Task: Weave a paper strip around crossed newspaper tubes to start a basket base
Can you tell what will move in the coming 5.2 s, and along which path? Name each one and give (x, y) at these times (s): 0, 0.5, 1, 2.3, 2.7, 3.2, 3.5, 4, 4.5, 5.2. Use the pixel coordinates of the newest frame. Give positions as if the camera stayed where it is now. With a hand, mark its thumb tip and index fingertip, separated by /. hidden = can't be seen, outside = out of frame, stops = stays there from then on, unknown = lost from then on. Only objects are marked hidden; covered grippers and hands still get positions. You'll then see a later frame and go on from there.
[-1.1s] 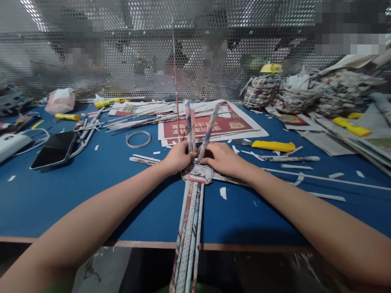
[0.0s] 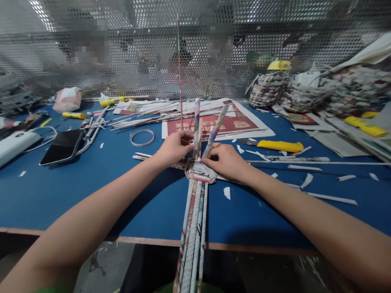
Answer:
long white paper strip: (299, 163) (298, 166) (302, 168) (269, 129) (284, 109) (264, 107) (288, 109) (300, 172) (298, 184) (306, 201)
left hand: (195, 146)/(195, 141) (186, 173)/(189, 168) (181, 170)/(180, 171) (205, 155)/(201, 159) (207, 154)/(203, 158) (206, 152)/(201, 158) (207, 153)/(203, 159) (207, 157)/(201, 160) (206, 159)/(199, 160) (205, 153)/(207, 132)
right hand: (202, 159)/(204, 164) (202, 159)/(206, 165) (201, 156)/(210, 162) (218, 153)/(223, 157) (211, 154)/(211, 145) (219, 154)/(221, 152) (211, 158)/(212, 154) (213, 161)/(214, 166) (216, 160)/(217, 164) (223, 167)/(219, 168)

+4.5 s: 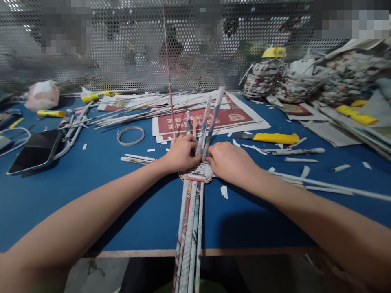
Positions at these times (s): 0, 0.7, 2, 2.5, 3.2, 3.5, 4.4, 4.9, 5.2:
long white paper strip: (299, 179) (308, 197) (306, 172) (293, 165) stops
long red paper strip: (169, 72) (169, 72) (169, 72) (170, 64) (172, 65) (169, 65) (229, 49) (189, 46) (179, 47)
left hand: (201, 156)/(193, 158) (200, 150)/(201, 127) (183, 144)/(178, 117) (177, 139)/(176, 123) (181, 136)/(183, 132) (180, 137)/(181, 137) (187, 145)/(195, 139) (183, 132)/(184, 134) (183, 132)/(180, 134)
right hand: (211, 157)/(212, 161) (220, 165)/(215, 165) (191, 154)/(196, 158) (188, 156)/(187, 158) (189, 154)/(189, 155) (190, 154)/(190, 156) (190, 155)/(191, 157) (195, 153)/(197, 157) (194, 147)/(193, 145)

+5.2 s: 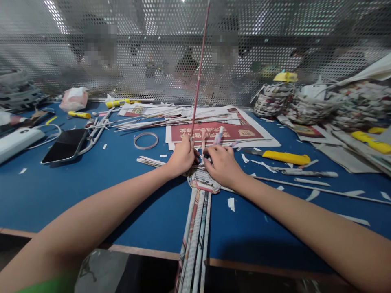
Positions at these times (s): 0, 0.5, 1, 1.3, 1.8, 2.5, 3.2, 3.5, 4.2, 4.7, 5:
long red paper strip: (200, 72) (209, 73) (246, 77) (301, 128) (285, 129) (291, 114) (274, 137) (283, 138) (283, 144) (272, 137) (274, 137)
left hand: (195, 143)/(193, 145) (195, 143)/(194, 146) (201, 145)/(200, 152) (208, 153)/(206, 161) (207, 157)/(206, 158) (205, 157)/(203, 161) (200, 149)/(194, 156) (199, 148)/(199, 157) (200, 152)/(203, 157) (200, 157)/(205, 155) (203, 165)/(207, 155)
right hand: (204, 158)/(203, 155) (201, 156)/(210, 148) (203, 157)/(207, 155) (209, 153)/(208, 156) (222, 141)/(224, 153) (203, 158)/(209, 164) (198, 158)/(200, 160) (203, 155)/(204, 157) (202, 161)/(206, 163) (204, 159)/(212, 165) (204, 158)/(212, 164)

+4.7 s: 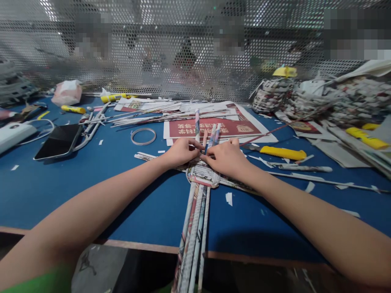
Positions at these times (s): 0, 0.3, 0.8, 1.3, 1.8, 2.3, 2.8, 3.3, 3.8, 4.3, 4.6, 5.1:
long red paper strip: (272, 132) (274, 132) (287, 135) (273, 127) (281, 124) (264, 117) (249, 118) (296, 115) (255, 116) (242, 94) (250, 117) (253, 120)
left hand: (199, 153)/(204, 151) (201, 161)/(206, 151) (200, 159)/(197, 128) (201, 152)/(201, 151) (206, 156)/(205, 151) (204, 160)/(207, 154) (203, 154)/(202, 154) (210, 159)/(208, 160) (208, 154)/(206, 154) (207, 151)/(201, 154) (206, 155)/(203, 159) (211, 155)/(205, 157)
right hand: (203, 154)/(210, 161) (202, 154)/(211, 160) (208, 154)/(215, 161) (206, 152)/(210, 156) (208, 153)/(212, 157) (210, 149)/(211, 148) (210, 148)/(209, 153) (207, 147)/(218, 132) (207, 150)/(209, 144) (209, 146)/(211, 145) (205, 151)/(210, 153) (210, 162)/(204, 157)

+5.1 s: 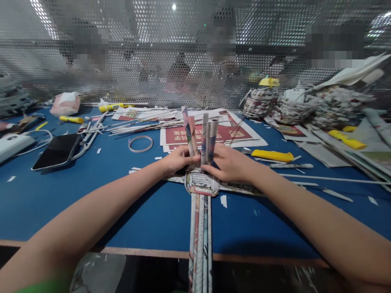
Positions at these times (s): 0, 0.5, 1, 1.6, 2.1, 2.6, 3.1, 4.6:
woven base of crossed newspaper tubes: (202, 183) (191, 187) (177, 186) (179, 189) (178, 190) (176, 191) stops
long red paper strip: (239, 127) (239, 124) (257, 136) (250, 146) (254, 161) (247, 152) (245, 152) (209, 98)
left hand: (204, 159)/(199, 161) (193, 162)/(191, 164) (176, 159)/(176, 162) (175, 172)/(176, 171) (174, 173)/(178, 170) (177, 172)/(174, 172) (177, 169)/(176, 169) (174, 172)/(176, 170)
right hand: (203, 166)/(198, 162) (194, 161)/(192, 165) (187, 164)/(188, 166) (189, 164)/(189, 170) (187, 171)/(184, 174) (177, 173)/(187, 174) (183, 168)/(186, 174) (189, 163)/(184, 155)

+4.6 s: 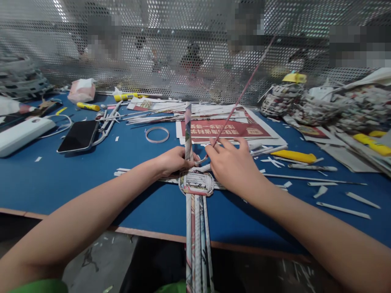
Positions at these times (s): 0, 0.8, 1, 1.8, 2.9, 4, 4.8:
long red paper strip: (244, 90) (279, 144) (290, 166) (297, 182) (283, 149) (289, 97) (229, 108)
right hand: (214, 156)/(207, 149) (202, 165)/(208, 166) (204, 162)/(213, 171) (201, 164)/(208, 172) (209, 161)/(217, 166) (211, 150)/(211, 156) (213, 146)/(213, 150)

